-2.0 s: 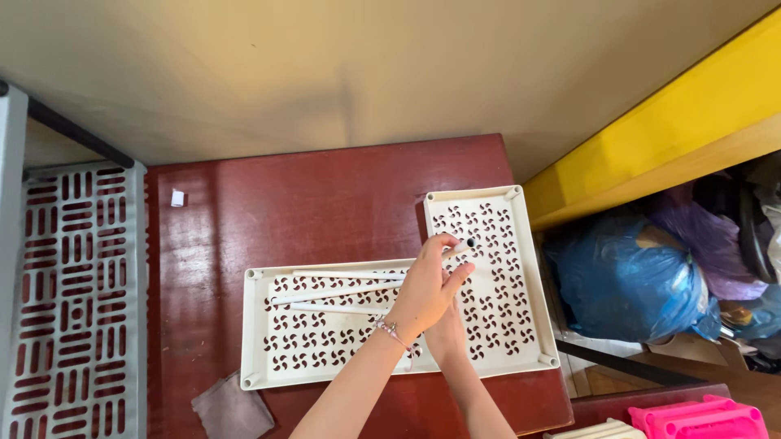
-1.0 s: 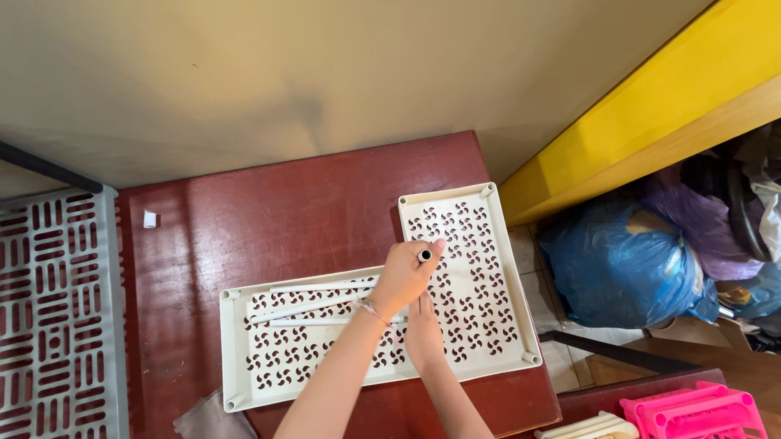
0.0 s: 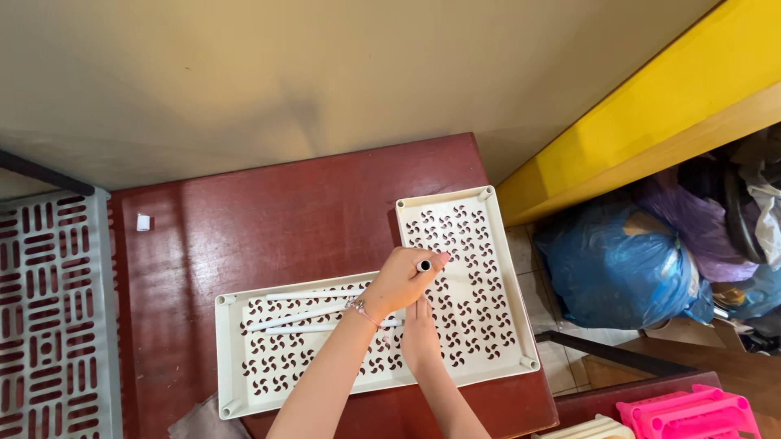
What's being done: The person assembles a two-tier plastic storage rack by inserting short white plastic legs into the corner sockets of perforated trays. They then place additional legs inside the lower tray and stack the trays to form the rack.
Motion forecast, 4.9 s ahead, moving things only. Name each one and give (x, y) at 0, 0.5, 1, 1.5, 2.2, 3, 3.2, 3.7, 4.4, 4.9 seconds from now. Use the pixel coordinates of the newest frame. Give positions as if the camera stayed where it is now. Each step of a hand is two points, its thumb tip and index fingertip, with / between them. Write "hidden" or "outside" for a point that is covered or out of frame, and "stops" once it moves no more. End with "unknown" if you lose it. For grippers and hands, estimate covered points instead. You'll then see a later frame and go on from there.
white plastic leg tube: (423, 267) (421, 274) (395, 248) (331, 315) (309, 306) (309, 306) (309, 306) hidden hidden hidden
cream perforated plastic tray: (320, 344) (316, 345) (321, 345) (326, 342) (316, 347) (309, 341) (308, 343) (307, 384) hidden hidden
cream perforated plastic tray: (466, 284) (466, 284) (466, 284) (466, 284) (459, 291) (451, 286) (414, 276) (277, 342) (286, 351) (289, 350)
left hand: (444, 257)/(434, 274) (444, 258)/(421, 277) (418, 241)/(412, 251) (304, 315)/(296, 312) (254, 386)/(227, 359) (218, 393)/(210, 360) (205, 380)/(209, 358) (193, 377)/(185, 353) (199, 391)/(189, 363) (203, 393)/(191, 366)
right hand: (412, 324)/(411, 286) (405, 315)/(411, 289) (402, 315)/(414, 286) (417, 325)/(420, 283) (416, 339)/(420, 322) (439, 340)/(441, 312) (417, 343)/(411, 320) (341, 396)/(319, 386) (353, 397)/(338, 391) (389, 350)/(410, 313)

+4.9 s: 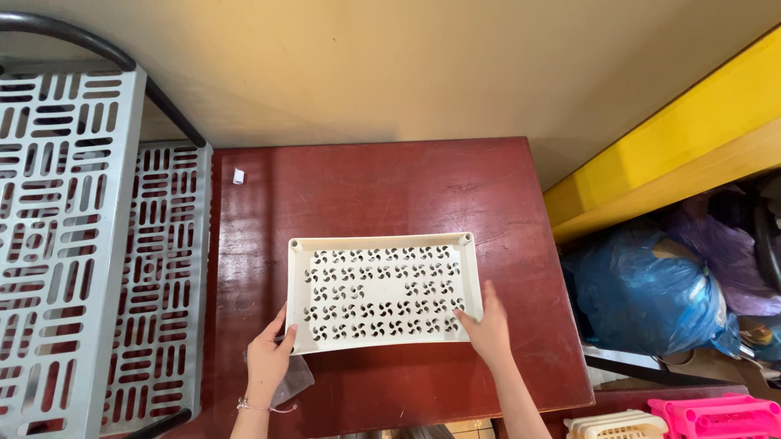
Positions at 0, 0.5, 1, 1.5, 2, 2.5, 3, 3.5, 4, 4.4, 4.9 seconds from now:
cream perforated plastic tray: (384, 291) (386, 291) (385, 292) (385, 292) (386, 292) (385, 294) (384, 292) (386, 289) (385, 292) (391, 300) (442, 331)
left hand: (294, 327)/(284, 303) (296, 326)/(287, 303) (294, 329)/(286, 301) (290, 328)/(289, 295) (292, 330)/(285, 301) (302, 265)/(288, 246) (297, 254)/(290, 244) (299, 280)/(296, 272) (303, 297)/(308, 289) (312, 298)/(312, 286) (364, 293)/(366, 279)
right hand: (461, 310)/(483, 280) (483, 317)/(481, 283) (480, 321)/(482, 289) (478, 319)/(479, 286) (479, 321)/(474, 291) (461, 283)/(477, 252) (473, 277)/(476, 250) (481, 316)/(473, 289) (477, 317)/(473, 297) (474, 339)/(474, 321) (504, 414)/(508, 382)

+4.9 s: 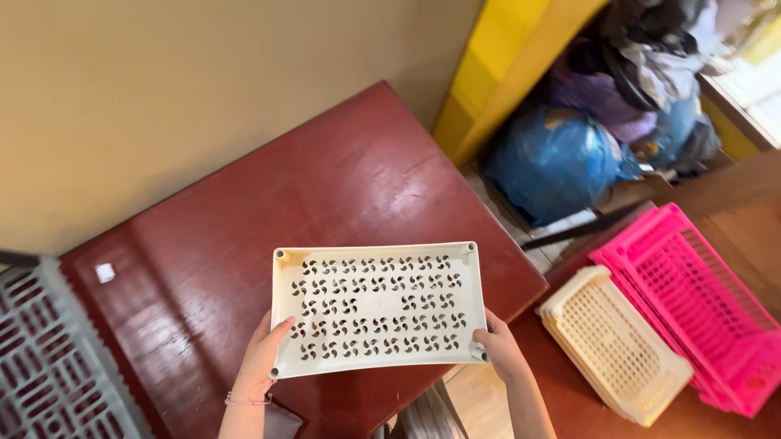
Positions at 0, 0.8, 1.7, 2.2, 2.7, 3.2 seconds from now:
cream perforated plastic tray: (378, 307) (517, 337) (666, 363) (710, 379) (764, 416) outside
left hand: (291, 320)/(291, 303) (442, 310)/(438, 292) (595, 317)/(584, 299) (639, 319)/(630, 301) (702, 351)/(689, 328) outside/(777, 405)
right hand: (475, 337)/(467, 308) (606, 418)/(600, 380) outside/(751, 433) outside outside outside

